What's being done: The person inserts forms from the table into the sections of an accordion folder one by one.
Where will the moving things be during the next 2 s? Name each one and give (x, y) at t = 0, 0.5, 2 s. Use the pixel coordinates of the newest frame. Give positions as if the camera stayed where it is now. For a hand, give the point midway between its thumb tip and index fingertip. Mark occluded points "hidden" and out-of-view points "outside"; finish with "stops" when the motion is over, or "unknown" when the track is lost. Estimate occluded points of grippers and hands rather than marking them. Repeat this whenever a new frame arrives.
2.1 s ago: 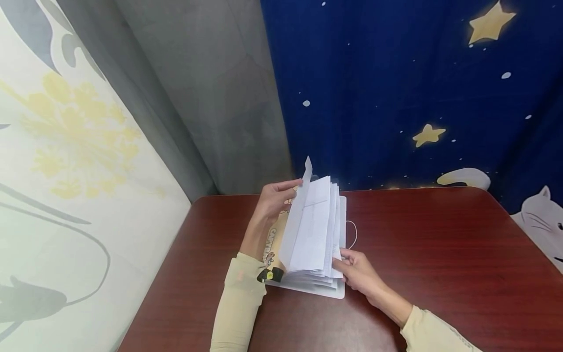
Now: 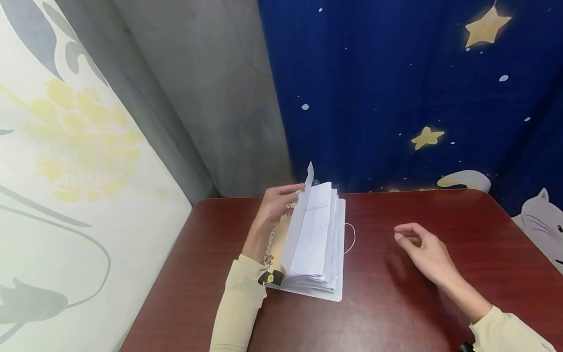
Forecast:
left hand: (297, 194) (307, 199) (329, 236)
right hand: (390, 232) (396, 237) (405, 240)

